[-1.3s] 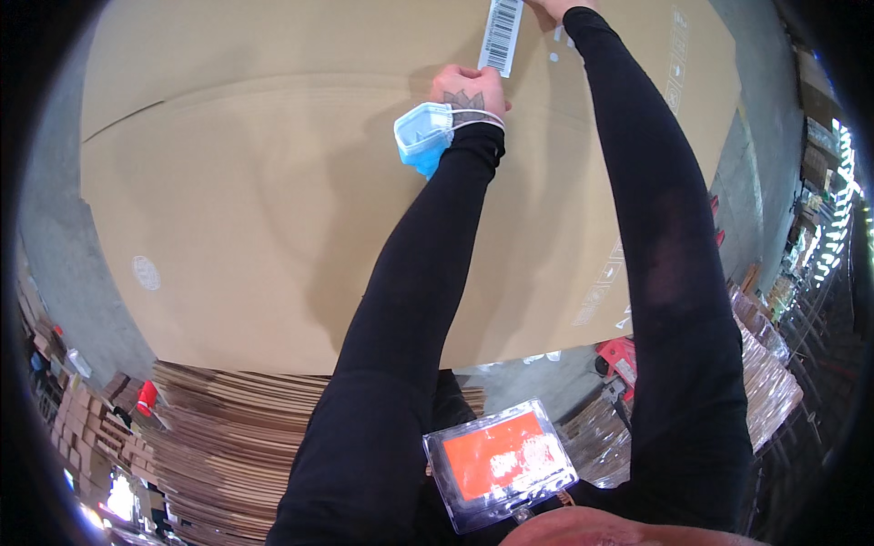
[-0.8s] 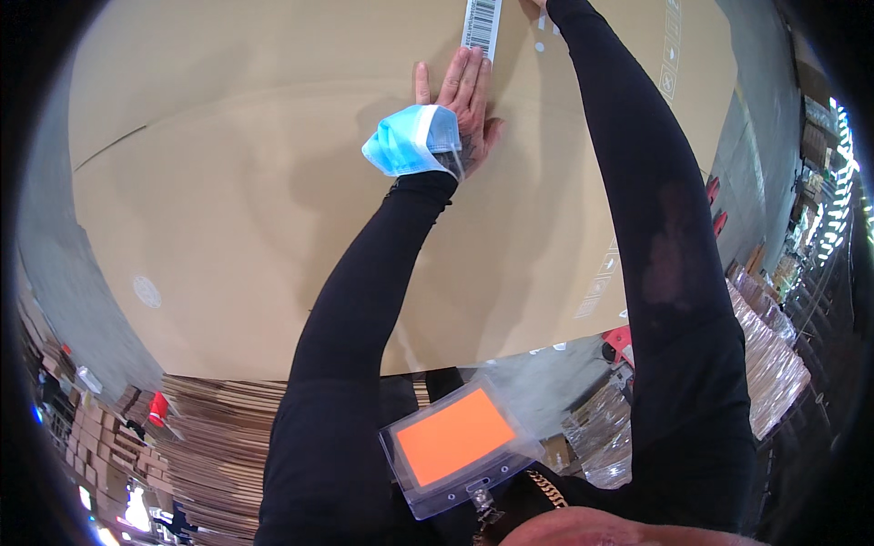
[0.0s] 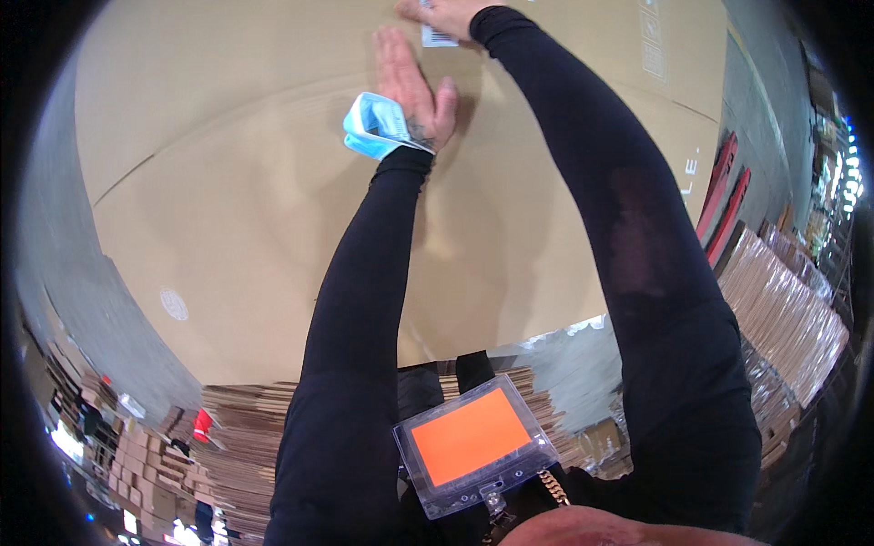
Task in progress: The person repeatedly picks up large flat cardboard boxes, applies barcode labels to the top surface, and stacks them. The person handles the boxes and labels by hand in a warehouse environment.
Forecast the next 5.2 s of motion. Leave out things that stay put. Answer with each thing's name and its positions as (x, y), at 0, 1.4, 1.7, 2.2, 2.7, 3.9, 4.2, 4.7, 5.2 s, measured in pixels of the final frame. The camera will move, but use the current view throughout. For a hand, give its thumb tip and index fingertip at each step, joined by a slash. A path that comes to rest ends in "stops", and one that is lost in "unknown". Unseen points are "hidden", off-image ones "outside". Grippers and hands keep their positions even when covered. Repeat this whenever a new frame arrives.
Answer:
large flattened cardboard box: (396, 171) (543, 399) outside outside outside outside outside outside outside
white barcode label: (438, 30) outside stops
left hand: (462, 79)/(403, 28) (436, 479)/(454, 484) outside outside outside (449, 527)/(446, 532) (447, 527)/(438, 535) outside outside
right hand: (398, 17)/outside (606, 436)/(600, 422) (673, 455)/(657, 439) (663, 331)/(590, 275) unknown

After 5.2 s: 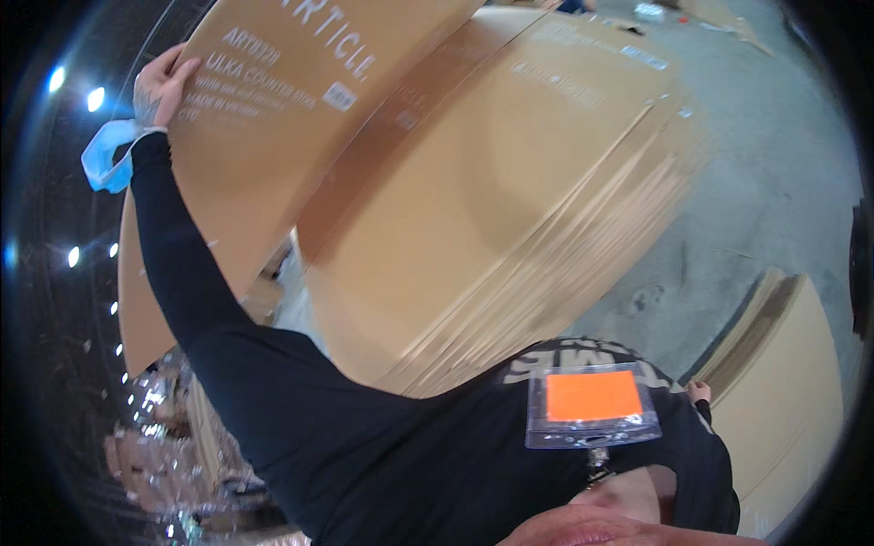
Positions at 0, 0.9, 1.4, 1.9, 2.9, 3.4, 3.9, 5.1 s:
large flattened cardboard box: (273, 130) (280, 87) (323, 91) (484, 139) (383, 377) (383, 377) (383, 377) hidden
left hand: outside outside (259, 67)/(251, 47) (523, 261)/(536, 235) (692, 346)/(703, 334) (737, 455)/(741, 446) (624, 465)/(628, 465) (595, 433)/(593, 429)
right hand: (686, 365)/(687, 366) (684, 387)/(683, 388) (681, 370)/(680, 371) (703, 369)/(705, 370) (651, 482)/(647, 479) (541, 462)/(536, 455) (597, 409)/(593, 404) (556, 399)/(557, 390)

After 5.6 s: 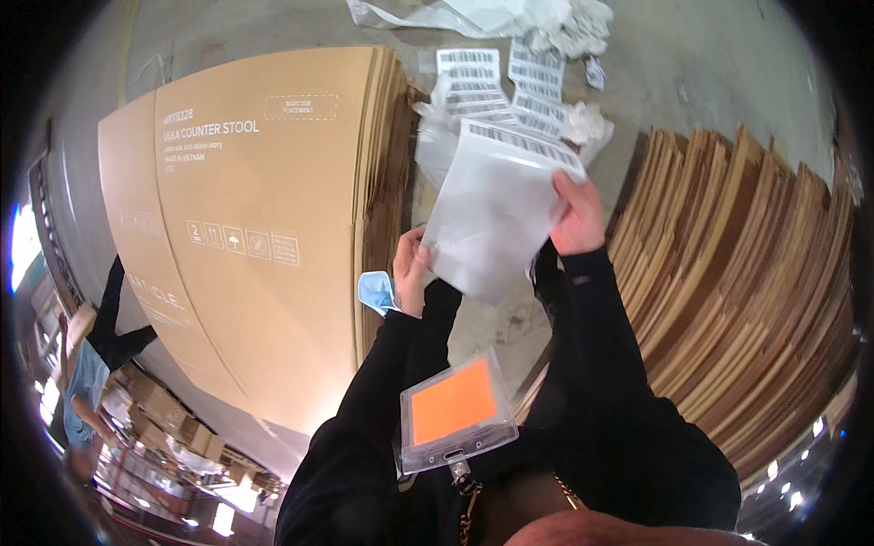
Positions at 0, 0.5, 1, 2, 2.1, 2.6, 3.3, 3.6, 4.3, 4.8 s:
long strip of barcode labels: (494, 198) (467, 171) (423, 171) (460, 218) (484, 210) (464, 243) (466, 246) (476, 199) (376, 262) (366, 223)
left hand: (438, 249)/(436, 232) (426, 212)/(418, 207) (365, 228)/(368, 200) (435, 245)/(436, 236) (456, 249)/(464, 238) (440, 235)/(403, 223) (407, 220)/(411, 209) (429, 229)/(377, 186) (292, 300)/(261, 284) (285, 274)/(260, 289)
right hand: (555, 174)/(546, 161) (517, 154)/(505, 142) (444, 214)/(417, 166) (489, 218)/(471, 200) (443, 197)/(408, 163) (426, 248)/(378, 225) (435, 253)/(400, 219) (422, 176)/(424, 158) (424, 251)/(361, 225) (461, 196)/(448, 169)

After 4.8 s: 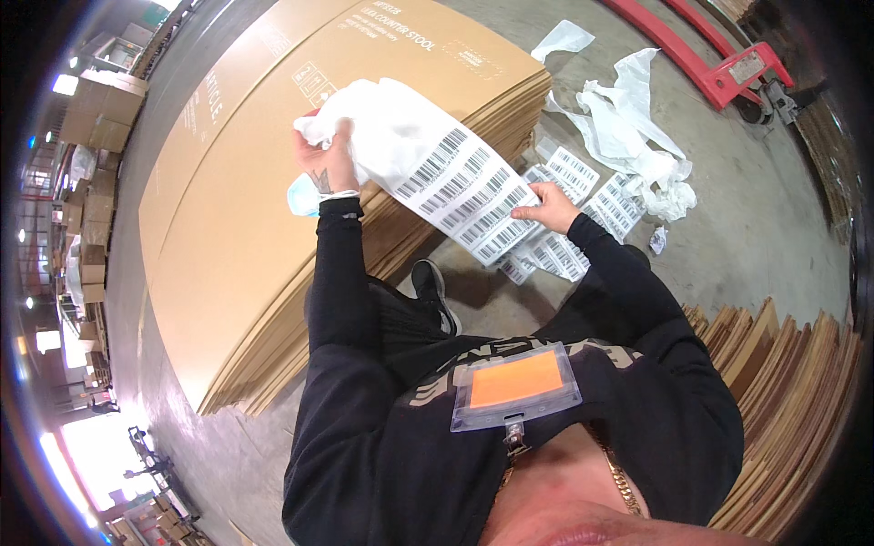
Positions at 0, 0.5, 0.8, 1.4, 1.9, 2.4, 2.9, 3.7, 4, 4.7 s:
long strip of barcode labels: (430, 164) (448, 181) (455, 186) (489, 204) (489, 206) (523, 214) (534, 220) (533, 218) (534, 218) (506, 167)
left hand: (347, 121)/(320, 110) (415, 126)/(383, 91) (443, 151)/(401, 109) (476, 171)/(425, 116) (477, 181)/(468, 166) (490, 140)/(480, 88) (490, 121)/(514, 76) (500, 125)/(531, 75) (496, 117)/(534, 87) (502, 107)/(526, 73)
right hand: (509, 220)/(512, 198) (464, 111)/(448, 56) (434, 139)/(435, 117) (444, 142)/(434, 154) (481, 194)/(485, 145) (528, 185)/(531, 179) (550, 185)/(550, 183) (550, 185)/(552, 182) (549, 186)/(550, 183) (512, 116)/(522, 104)

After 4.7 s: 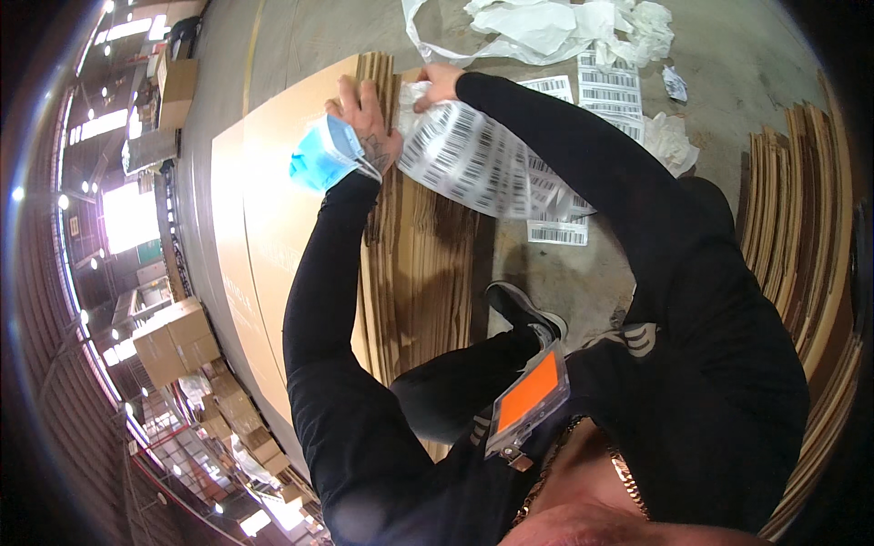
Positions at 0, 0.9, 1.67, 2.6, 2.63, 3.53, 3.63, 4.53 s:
long strip of barcode labels: (464, 157) (475, 153) (495, 125) (486, 132) (485, 128) (455, 124) (459, 129) (496, 145)
white barcode label: hidden hidden hidden hidden hidden (420, 114) (424, 111) (474, 149)
left hand: (391, 125)/(367, 79) (396, 117)/(382, 85) (406, 137)/(391, 134) (433, 151)/(442, 158) (432, 150)/(441, 156) (413, 164)/(430, 145) (414, 167)/(430, 146) (422, 155)/(429, 153)
right hand: (416, 114)/(418, 89) (485, 136)/(471, 106) (465, 85)/(464, 62) (438, 79)/(440, 89) (438, 77)/(440, 88) (424, 147)/(432, 140) (413, 157)/(432, 142) (510, 107)/(515, 115)

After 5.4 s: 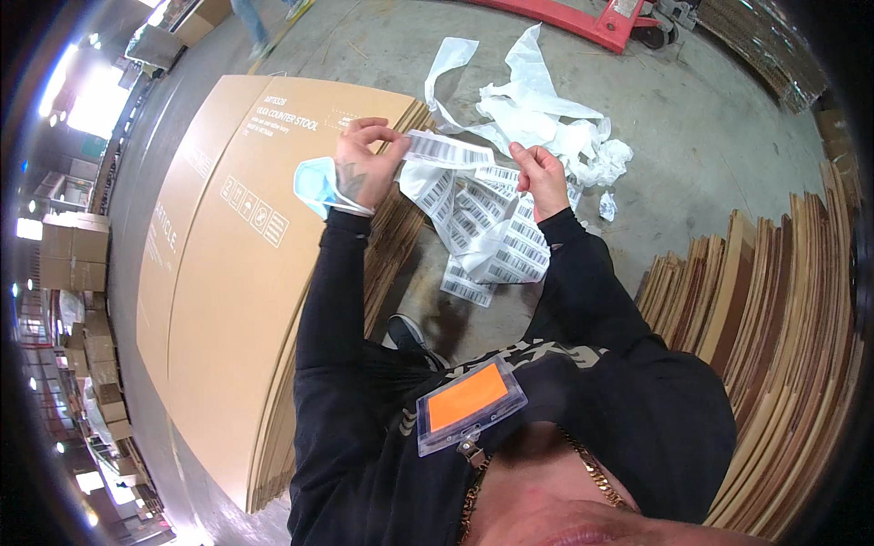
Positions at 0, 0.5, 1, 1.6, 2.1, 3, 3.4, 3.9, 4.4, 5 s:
white barcode label: (448, 150) (413, 158) (351, 167) (358, 116) (358, 121) (359, 121) (358, 122) (353, 127) (348, 126) (357, 127)
left hand: (406, 143)/(399, 142) (364, 152)/(360, 150) (314, 157)/(310, 164) (340, 108)/(328, 111) (345, 112)/(330, 113) (346, 115)/(330, 115) (343, 116)/(311, 101) (337, 120)/(305, 107) (330, 112)/(306, 104) (346, 108)/(327, 96)
right hand: (513, 145)/(515, 161) (454, 158)/(459, 172) (385, 177)/(392, 183) (371, 130)/(382, 133) (371, 133)/(384, 138) (370, 135)/(383, 140) (367, 133)/(379, 142) (350, 120)/(359, 112) (365, 183)/(362, 140) (362, 185)/(366, 138)

